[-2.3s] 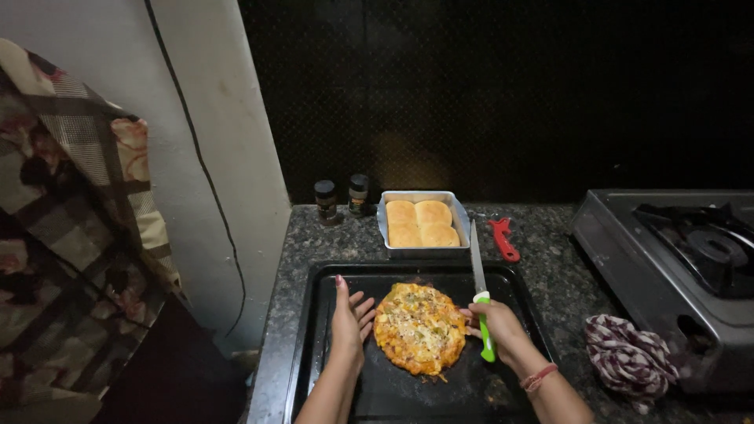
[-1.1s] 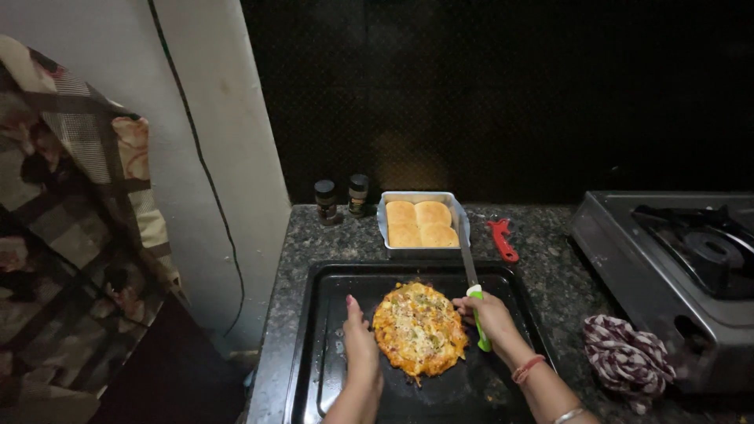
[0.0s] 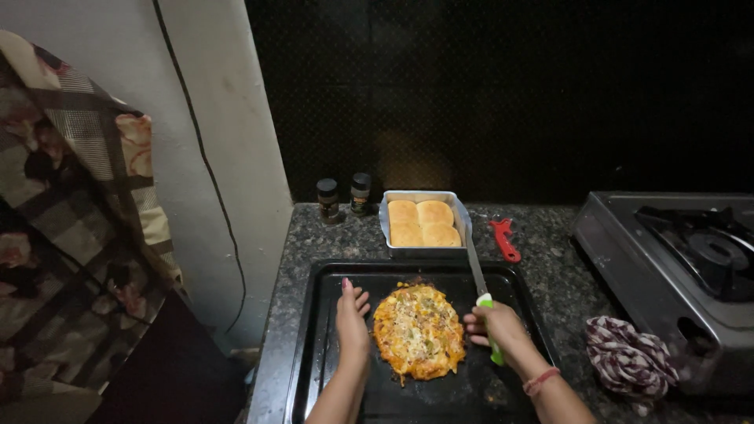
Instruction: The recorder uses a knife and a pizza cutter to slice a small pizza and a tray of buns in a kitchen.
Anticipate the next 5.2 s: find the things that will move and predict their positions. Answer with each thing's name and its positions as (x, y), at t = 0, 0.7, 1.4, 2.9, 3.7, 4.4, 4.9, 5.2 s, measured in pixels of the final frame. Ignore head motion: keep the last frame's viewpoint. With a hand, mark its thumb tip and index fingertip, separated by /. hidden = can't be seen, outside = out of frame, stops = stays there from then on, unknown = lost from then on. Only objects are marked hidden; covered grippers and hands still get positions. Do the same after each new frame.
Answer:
green-handled knife: (483, 296) (484, 328) (493, 319) (490, 299) (489, 296) (489, 296) (488, 291) (484, 288)
left hand: (345, 285)/(356, 288) (371, 262)/(380, 269) (364, 266)/(369, 277) (355, 283)/(359, 303) (356, 283)/(357, 296) (371, 295)/(358, 292) (370, 309)/(372, 307) (397, 307)/(388, 299)
right hand: (478, 309)/(472, 309) (478, 341)/(474, 343) (489, 328)/(483, 331) (483, 311)/(477, 313) (485, 307)/(476, 309) (481, 314)/(480, 315) (469, 318)/(479, 315) (466, 315)/(468, 313)

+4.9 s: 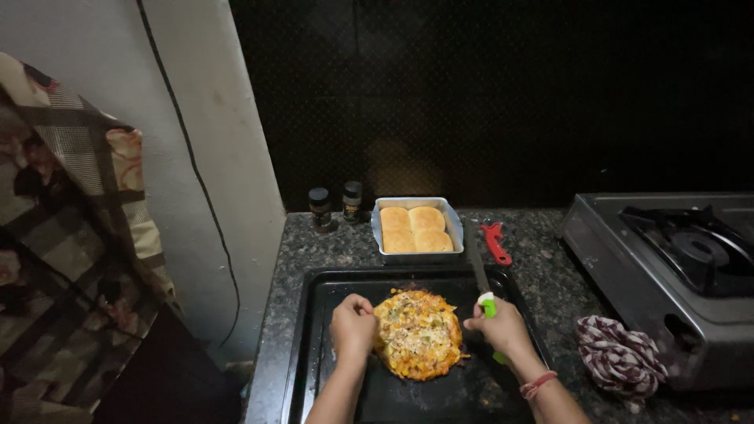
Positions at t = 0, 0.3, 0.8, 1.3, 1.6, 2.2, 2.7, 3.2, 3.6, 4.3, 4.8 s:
green-handled knife: (484, 293) (479, 291) (471, 294) (469, 272) (466, 268) (477, 251) (480, 243) (472, 253) (473, 250) (480, 252) (484, 254)
left hand: (366, 314)/(369, 312) (394, 312)/(384, 304) (403, 301)/(398, 294) (432, 293)/(419, 281) (429, 273)/(433, 271) (485, 262)/(490, 263) (491, 253)/(490, 261) (483, 270)/(483, 267) (487, 267)/(486, 265) (485, 268)/(488, 271) (493, 274)/(491, 275)
right hand: (466, 321)/(475, 317) (462, 318)/(464, 316) (458, 313)/(462, 313) (453, 291)/(455, 293) (456, 288)/(454, 281) (492, 266)/(484, 251) (495, 249)/(498, 245) (498, 258)/(511, 246) (512, 244)/(512, 250) (485, 270)/(491, 270) (488, 290)/(497, 274)

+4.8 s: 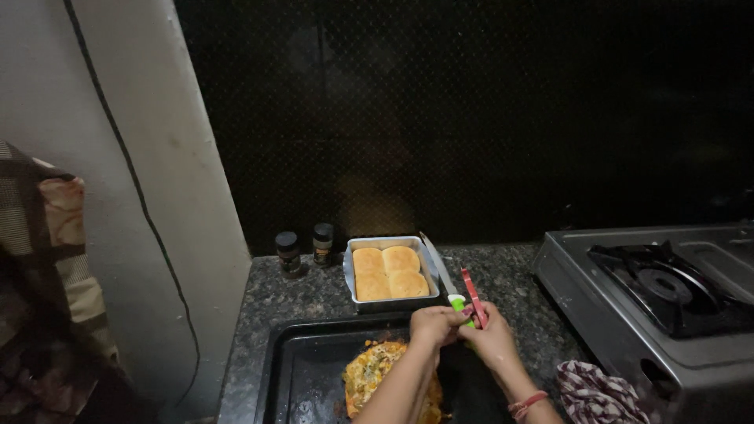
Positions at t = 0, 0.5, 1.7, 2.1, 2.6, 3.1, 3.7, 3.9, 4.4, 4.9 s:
red pizza cutter: (471, 290) (470, 286) (493, 291) (486, 283) (482, 272) (473, 269) (440, 295) (420, 333) (411, 377) (425, 401)
left hand: (464, 313)/(462, 314) (461, 308)/(462, 314) (350, 297)/(366, 298) (327, 315)/(340, 318) (320, 318)/(336, 321) (321, 320)/(339, 323) (351, 333)/(351, 332) (391, 375)/(348, 338) outside/(348, 346) outside/(345, 349)
right hand: (460, 330)/(468, 312) (458, 323)/(472, 311) (475, 325)/(491, 316) (473, 313)/(485, 302) (469, 302)/(478, 291) (465, 298)/(470, 283) (442, 304)/(441, 319) (423, 346)/(426, 351) (420, 389)/(430, 374) (435, 408)/(446, 403)

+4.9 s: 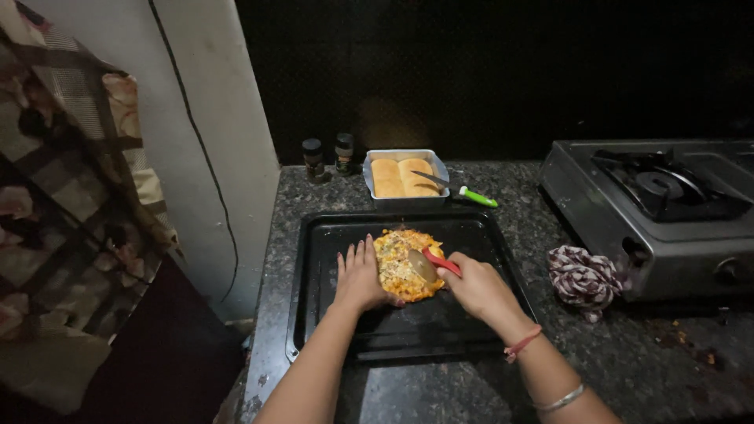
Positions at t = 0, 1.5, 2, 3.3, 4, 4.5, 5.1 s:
red pizza cutter: (432, 261) (443, 277) (438, 274) (431, 269) (437, 274) (446, 283) (434, 274)
right hand: (441, 268)/(449, 269) (449, 287)/(458, 289) (447, 285)/(449, 284) (440, 282)/(448, 285) (444, 287)/(453, 289) (453, 292)/(460, 293) (442, 285)/(448, 287)

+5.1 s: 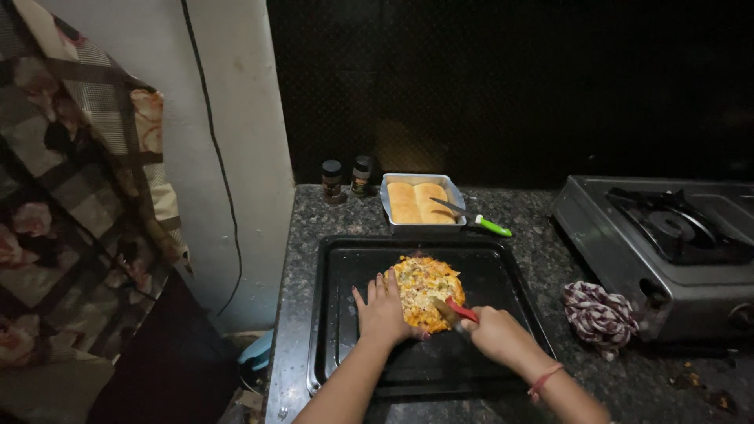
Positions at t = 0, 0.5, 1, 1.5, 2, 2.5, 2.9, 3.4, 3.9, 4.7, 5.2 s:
right hand: (463, 322)/(468, 323) (462, 323)/(467, 322) (461, 317)/(467, 323) (462, 309)/(471, 310) (462, 315)/(470, 317) (464, 313)/(471, 315) (464, 315)/(469, 315) (465, 314)/(470, 317) (465, 314)/(469, 316) (463, 311)/(467, 318) (460, 306)/(463, 306)

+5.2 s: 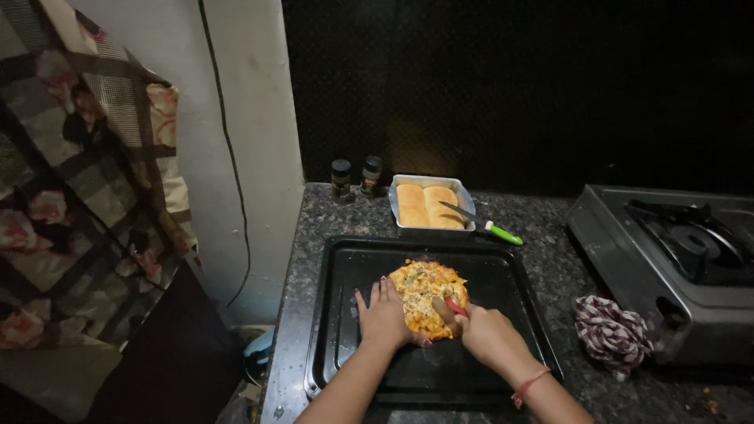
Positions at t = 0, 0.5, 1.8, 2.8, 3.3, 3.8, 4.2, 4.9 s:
red pizza cutter: (451, 307) (462, 320) (449, 305) (445, 301) (445, 302) (443, 299) (443, 299) (440, 294)
right hand: (460, 316)/(463, 316) (471, 328)/(477, 331) (457, 313)/(463, 315) (454, 310)/(459, 312) (453, 310)/(457, 313) (449, 306)/(457, 311) (449, 307)/(455, 312) (445, 300)/(451, 303)

